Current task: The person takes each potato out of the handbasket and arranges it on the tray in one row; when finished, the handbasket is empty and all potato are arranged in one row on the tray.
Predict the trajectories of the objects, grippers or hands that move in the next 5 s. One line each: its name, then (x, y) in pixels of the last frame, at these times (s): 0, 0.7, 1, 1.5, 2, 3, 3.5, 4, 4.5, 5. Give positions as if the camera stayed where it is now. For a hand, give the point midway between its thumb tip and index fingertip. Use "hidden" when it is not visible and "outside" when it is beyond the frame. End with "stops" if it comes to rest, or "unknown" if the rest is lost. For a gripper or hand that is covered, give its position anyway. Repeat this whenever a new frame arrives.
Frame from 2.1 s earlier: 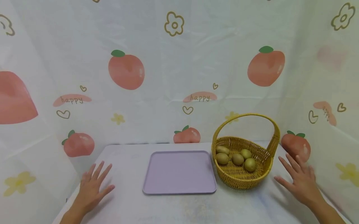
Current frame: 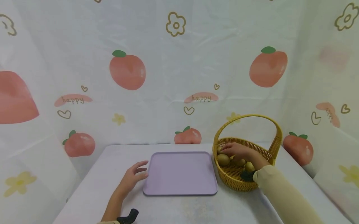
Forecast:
yellow-brown potato: (223, 160) (223, 161) (223, 161) (228, 155) (231, 159) (190, 173) (173, 175) (156, 178) (150, 179) (150, 179)
left hand: (146, 169) (146, 181) stops
right hand: (220, 153) (219, 163) (220, 164) (226, 156) (228, 158) (185, 174) (167, 177) (150, 179) (149, 178) (164, 179)

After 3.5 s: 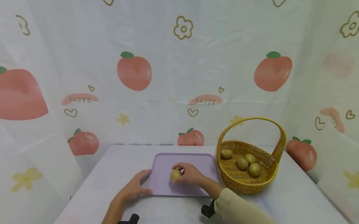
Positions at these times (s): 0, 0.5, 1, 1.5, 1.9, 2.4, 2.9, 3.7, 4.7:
yellow-brown potato: (176, 176) (159, 178) (154, 179) stops
round brownish potato: (242, 164) (242, 164) (242, 164) (242, 164) (242, 164) (242, 164) (242, 164) (242, 164) (238, 155)
right hand: (171, 177) (153, 179) (153, 178) (167, 179) (179, 171) (203, 156) (221, 152) (231, 159) (233, 159)

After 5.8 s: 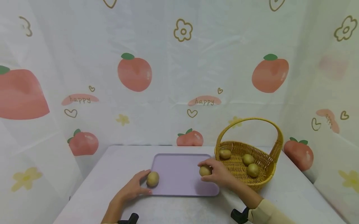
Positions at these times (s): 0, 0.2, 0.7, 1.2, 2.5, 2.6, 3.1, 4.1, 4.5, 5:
round brownish potato: (205, 171) (197, 175) (174, 180) (166, 179) stops
right hand: (198, 174) (190, 178) (168, 182) (158, 179) (187, 177) (194, 176) (219, 164) (221, 152) (220, 155) (221, 158)

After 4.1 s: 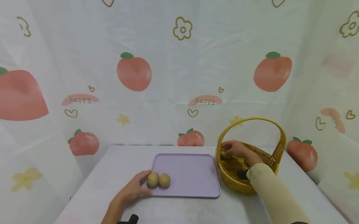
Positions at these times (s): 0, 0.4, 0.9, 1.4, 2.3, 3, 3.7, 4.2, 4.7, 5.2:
oblong yellow potato: (225, 154) (225, 154) (225, 157) (228, 152) (230, 158) (217, 166) (193, 172) (179, 179) (176, 180) (176, 181)
right hand: (222, 152) (222, 155) (222, 159) (222, 153) (225, 159) (211, 167) (188, 173) (174, 181) (170, 182) (178, 179)

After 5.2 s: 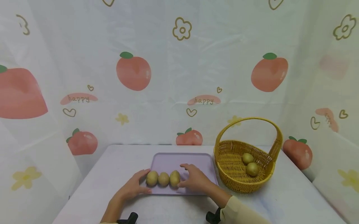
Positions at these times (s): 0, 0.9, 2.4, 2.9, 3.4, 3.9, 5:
yellow-green potato: (247, 158) (247, 158) (247, 158) (238, 157) (236, 157) (233, 154) (203, 168)
right hand: (177, 178) (215, 163) (237, 154) (232, 160) (232, 158) (227, 156) (197, 171)

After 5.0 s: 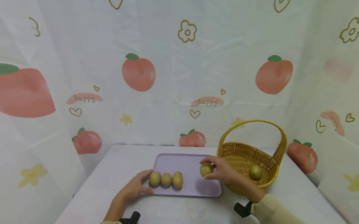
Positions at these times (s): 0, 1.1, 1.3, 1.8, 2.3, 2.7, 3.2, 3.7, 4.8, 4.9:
yellow-green potato: (206, 169) (191, 179) stops
right hand: (201, 172) (185, 180) (184, 180) (183, 180) (195, 173) (215, 165) (232, 160) (241, 166) (244, 176) (244, 176)

